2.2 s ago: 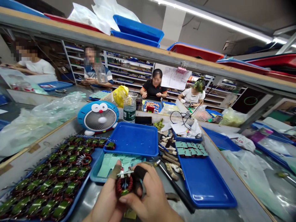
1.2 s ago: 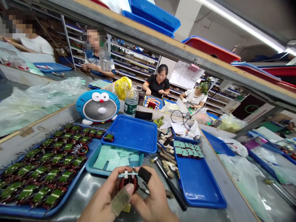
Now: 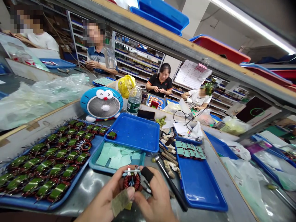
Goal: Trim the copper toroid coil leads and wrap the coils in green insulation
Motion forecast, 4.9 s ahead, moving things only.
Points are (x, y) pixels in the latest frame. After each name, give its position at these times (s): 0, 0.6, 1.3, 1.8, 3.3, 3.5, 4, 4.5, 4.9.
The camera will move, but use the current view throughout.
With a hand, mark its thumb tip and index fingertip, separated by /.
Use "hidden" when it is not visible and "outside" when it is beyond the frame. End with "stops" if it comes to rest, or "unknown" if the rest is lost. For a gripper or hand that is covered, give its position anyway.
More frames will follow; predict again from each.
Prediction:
copper toroid coil with green base plate: (131, 179) (130, 182) (117, 179) hidden (142, 181) (139, 180) (136, 184) (133, 179) (129, 175)
pliers with brown worn handles: (170, 194) (170, 194) (170, 194) (170, 194) (170, 194) (170, 194) (170, 194) (170, 194) (156, 189)
left hand: (131, 186)/(137, 167) (126, 185)/(132, 169) (115, 188)/(128, 169) unknown
right hand: (133, 194)/(138, 169) (131, 197)/(136, 174) (129, 210)/(137, 181) unknown

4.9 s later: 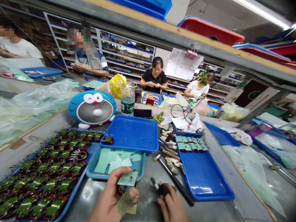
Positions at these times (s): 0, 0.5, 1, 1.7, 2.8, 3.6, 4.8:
copper toroid coil with green base plate: (127, 182) (129, 194) (126, 211) (127, 202) (136, 193) (137, 194) (133, 187)
pliers with brown worn handles: (160, 189) (155, 202) (146, 217) (143, 215) (138, 209) (141, 207) (148, 193)
left hand: (133, 184)/(129, 171) (142, 201)/(139, 190) outside/(138, 210) (143, 210)/(137, 200) (139, 197)/(141, 184) (142, 199)/(143, 185) (144, 192)/(140, 183)
right hand: (161, 198)/(160, 191) (159, 220)/(152, 199) outside outside (146, 195)/(145, 187) (145, 196)/(146, 190) (164, 197)/(161, 196)

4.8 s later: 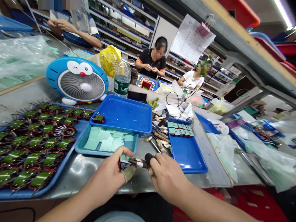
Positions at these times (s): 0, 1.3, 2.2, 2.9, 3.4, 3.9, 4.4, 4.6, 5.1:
copper toroid coil with green base plate: (125, 162) (135, 178) (122, 184) (137, 158) (125, 160) (131, 176) (122, 183) (123, 185) (109, 154)
pliers with brown worn handles: (143, 164) (149, 169) (152, 178) (153, 160) (152, 166) (147, 169) (147, 172) (153, 176) (150, 162)
left hand: (135, 166)/(132, 159) (143, 181)/(144, 181) (131, 191)/(132, 188) (144, 165)/(130, 137) (137, 166)/(125, 150) (137, 182)/(139, 180) (132, 185)/(132, 186) (131, 192)/(133, 193) (104, 153)/(122, 132)
right hand: (153, 170)/(150, 170) (162, 172)/(160, 173) (160, 195)/(162, 189) (143, 167)/(146, 146) (146, 174)/(147, 157) (164, 179)/(159, 177) (165, 187)/(161, 183) (165, 198)/(162, 191) (149, 169)/(151, 167)

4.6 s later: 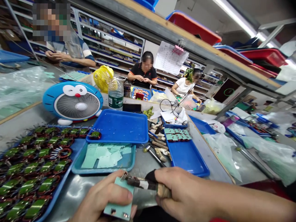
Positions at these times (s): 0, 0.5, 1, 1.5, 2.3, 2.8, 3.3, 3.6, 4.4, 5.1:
copper toroid coil with green base plate: (119, 199) (105, 170) (127, 167) (131, 166) (133, 168) (134, 176) (126, 188) stops
pliers with brown worn handles: (149, 186) (151, 173) hidden hidden (151, 176) stops
left hand: (129, 206)/(129, 205) (99, 169)/(117, 146) (139, 174)/(126, 147) (142, 171)/(130, 148) (135, 174)/(128, 157) (129, 191)/(126, 162) (127, 195)/(129, 182) (127, 200)/(126, 177) (128, 200)/(128, 177) (121, 195)/(127, 179)
right hand: (162, 207)/(159, 200) (150, 180)/(152, 178) (139, 183)/(141, 160) (139, 176)/(139, 158) (135, 177)/(138, 158) (134, 187)/(134, 169) (138, 195)/(137, 185) (139, 202)/(136, 180) (130, 197)/(132, 177) (119, 194)/(128, 180)

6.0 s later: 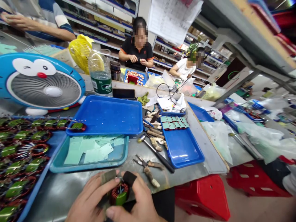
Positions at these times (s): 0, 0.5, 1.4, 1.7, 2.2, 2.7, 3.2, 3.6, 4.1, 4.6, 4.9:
copper toroid coil with green base plate: (120, 193) (107, 179) (79, 178) (80, 176) (89, 191) (88, 221) outside outside outside outside outside
pliers with cream tape-wrapped handles: (156, 143) (156, 143) (155, 141) (168, 150) (156, 175) outside outside outside outside outside outside
left hand: (109, 200)/(116, 181) (111, 185)/(116, 165) (93, 185)/(91, 164) (94, 189)/(80, 168) (96, 197)/(97, 188) outside outside outside outside outside outside
right hand: (110, 213)/(122, 173) (140, 166)/(145, 149) (157, 146)/(157, 140) (164, 147)/(162, 144) unknown

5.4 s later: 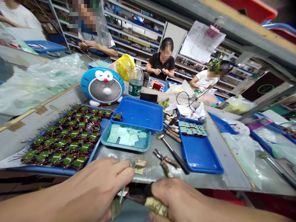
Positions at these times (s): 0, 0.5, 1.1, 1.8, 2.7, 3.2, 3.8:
copper toroid coil with green base plate: (122, 194) (125, 189) (128, 173) (124, 141) (144, 150) (144, 153) (138, 149)
pliers with cream tape-wrapped handles: (150, 204) (156, 198) (158, 181) (173, 145) (182, 145) stops
left hand: (105, 200)/(123, 192) (110, 191)/(126, 188) (124, 173)/(130, 173) (124, 150)/(128, 131) (147, 157)/(143, 136) (143, 160)/(142, 144) (135, 149)/(139, 136)
right hand: outside/(162, 213) (165, 214)/(164, 218) (163, 194)/(166, 194) (169, 144)/(172, 146) (148, 160)/(149, 142) (147, 163)/(150, 140) (141, 160)/(150, 133)

